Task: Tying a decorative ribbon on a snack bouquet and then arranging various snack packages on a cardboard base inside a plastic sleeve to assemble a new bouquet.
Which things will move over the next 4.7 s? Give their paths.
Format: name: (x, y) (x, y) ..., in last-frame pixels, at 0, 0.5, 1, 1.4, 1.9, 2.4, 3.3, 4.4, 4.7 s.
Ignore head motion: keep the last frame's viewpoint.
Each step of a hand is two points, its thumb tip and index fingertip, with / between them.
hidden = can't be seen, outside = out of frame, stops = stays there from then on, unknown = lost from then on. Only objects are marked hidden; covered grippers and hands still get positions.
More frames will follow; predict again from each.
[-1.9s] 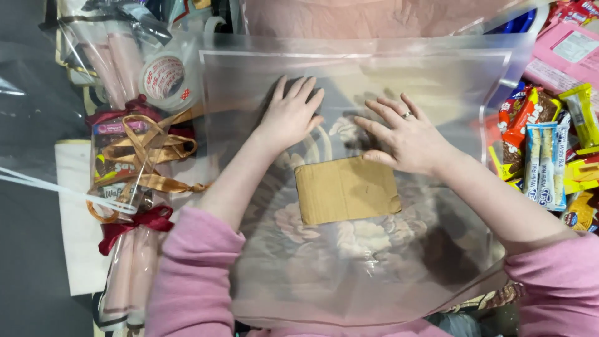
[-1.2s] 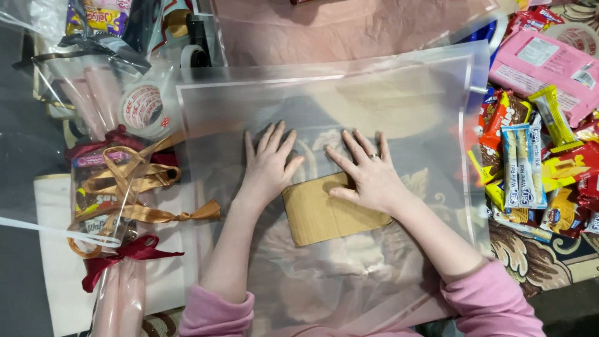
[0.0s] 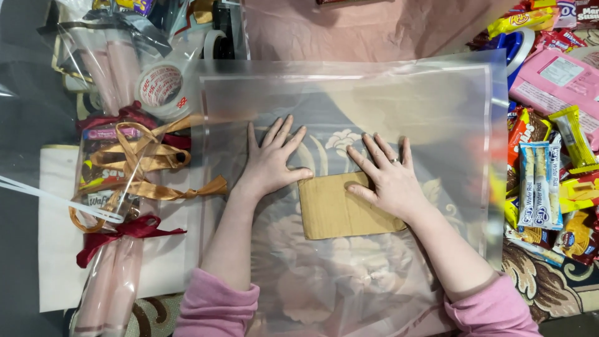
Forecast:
left hand: (313, 172)/(305, 128) (313, 194)/(301, 157) (309, 191)/(302, 157) (309, 190)/(301, 157) (309, 191)/(302, 157) (310, 190)/(301, 157) (307, 190)/(302, 158) (306, 204)/(306, 164) (306, 204)/(310, 165)
right hand: (348, 188)/(350, 148) (348, 189)/(350, 149) (347, 187)/(348, 148) (347, 187)/(349, 147) (346, 187)/(348, 147) (346, 185)/(348, 147) (351, 180)/(349, 147) (380, 168)/(384, 145) (510, 129)/(503, 119)

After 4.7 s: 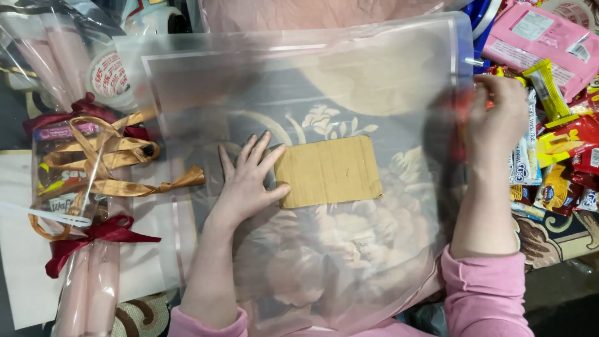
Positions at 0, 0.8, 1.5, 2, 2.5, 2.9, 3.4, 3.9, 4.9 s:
yellow and red Klik packet: (560, 143) (560, 143) (560, 143) (509, 152) (409, 150) (341, 149) (339, 148) (323, 164) (323, 163)
small yellow snack packet: (548, 91) (540, 82) (505, 81) stops
right hand: (483, 89)/(476, 80) (552, 92)/(568, 108) unknown

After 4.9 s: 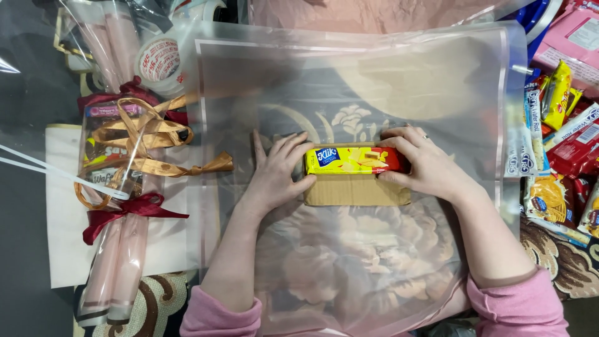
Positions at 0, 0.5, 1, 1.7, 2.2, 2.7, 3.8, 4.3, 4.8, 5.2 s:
blue and white wafer roll packets: (526, 133) (526, 133) (526, 133) (534, 116) (547, 126) (561, 136) outside stops
small yellow snack packet: (557, 95) (557, 95) (557, 95) (557, 95) (557, 95) hidden hidden (537, 100) (564, 68) (564, 68)
right hand: (377, 178)/(379, 144) (381, 175)/(381, 140) (391, 173)/(389, 138) (524, 108)/(521, 97) (490, 119)/(522, 105) (586, 120)/(587, 109) (510, 132)/(534, 104) (516, 122)/(567, 89) (594, 112)/(589, 111) (530, 128)/(562, 119)

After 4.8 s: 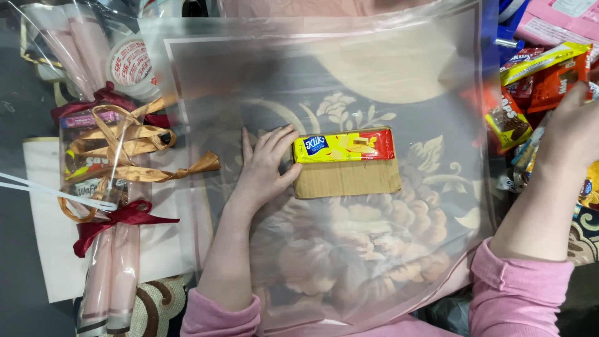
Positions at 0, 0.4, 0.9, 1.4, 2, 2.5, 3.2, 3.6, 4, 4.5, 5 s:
yellow and red Klik packet: (343, 146) (343, 147) (343, 147) (344, 148) (343, 145) (323, 125) (322, 124) (319, 125) (313, 118) (296, 115) (296, 115)
orange Snaps packet: (506, 119) (519, 94) (425, 126) (425, 124) (425, 124) (425, 124) (425, 124) (421, 124) (426, 123) stops
red Biskuat packet: (520, 66) (520, 66) (520, 66) (520, 66) (502, 82) (329, 163) (329, 163) (320, 165) (319, 172) (317, 169) (307, 165)
left hand: (298, 164)/(299, 135) (298, 164)/(299, 134) (298, 166)/(299, 136) (298, 166)/(299, 136) (298, 163)/(298, 135) (287, 147)/(275, 120) (302, 155)/(298, 136) (313, 184)/(315, 155) (282, 153)/(284, 130) (321, 197)/(308, 144) (311, 188)/(297, 138)
right hand: (579, 81)/(574, 80) (516, 102)/(547, 91) (462, 103)/(460, 97) (505, 97)/(548, 87) (540, 88)/(545, 78) (382, 148)/(386, 148) (497, 120)/(539, 98) (432, 138)/(431, 107) (430, 141)/(438, 103) stops

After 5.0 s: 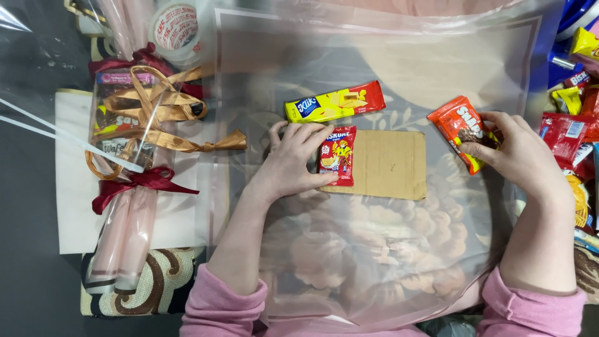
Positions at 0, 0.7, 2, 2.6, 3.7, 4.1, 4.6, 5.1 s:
yellow and red Klik packet: (334, 102) (334, 102) (334, 102) (334, 102) (375, 141) stops
orange Snaps packet: (464, 134) (463, 134) (482, 129) stops
red Biskuat packet: (336, 156) (336, 162) (341, 163) (339, 167) (302, 189) stops
left hand: (337, 180)/(331, 127) (334, 185)/(330, 123) (339, 186)/(337, 136) (335, 186)/(334, 143) (320, 152)/(304, 156) (334, 154)/(334, 123) (332, 154)/(335, 128) (331, 153)/(334, 129)
right hand: (463, 149)/(478, 114) (464, 148)/(478, 115) (409, 187)/(403, 136) (409, 184)/(404, 137) (393, 157)/(397, 113) (423, 159)/(423, 120) (421, 161)/(418, 128) (419, 160)/(427, 126)

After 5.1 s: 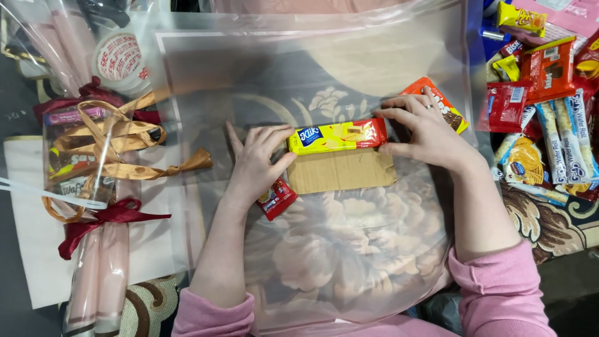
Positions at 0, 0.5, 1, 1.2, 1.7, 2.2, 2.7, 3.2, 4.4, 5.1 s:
yellow and red Klik packet: (337, 137) (339, 134) (340, 134) (340, 133) (341, 133) (339, 134) (339, 133) (328, 135) (273, 102) (273, 102)
red Ritz packet: hidden hidden hidden hidden hidden (580, 96) outside (391, 134) (341, 167) (341, 167)
red Ritz packet: hidden hidden hidden hidden hidden hidden hidden (391, 129) (336, 134) (335, 143)
left hand: (295, 155)/(294, 131) (291, 153)/(293, 132) (293, 154)/(296, 132) (293, 154)/(296, 132) (293, 153)/(296, 131) (292, 154)/(295, 131) (294, 153)/(295, 130) (293, 153)/(296, 131) (274, 139)/(279, 129) (286, 142)/(288, 129)
right hand: (380, 147)/(382, 113) (539, 83)/(590, 70) (591, 99)/outside (558, 123)/outside (597, 110)/outside (598, 95)/outside (589, 90)/(593, 88) (438, 115)/(434, 113) (368, 144)/(360, 119) (381, 130)/(381, 121)

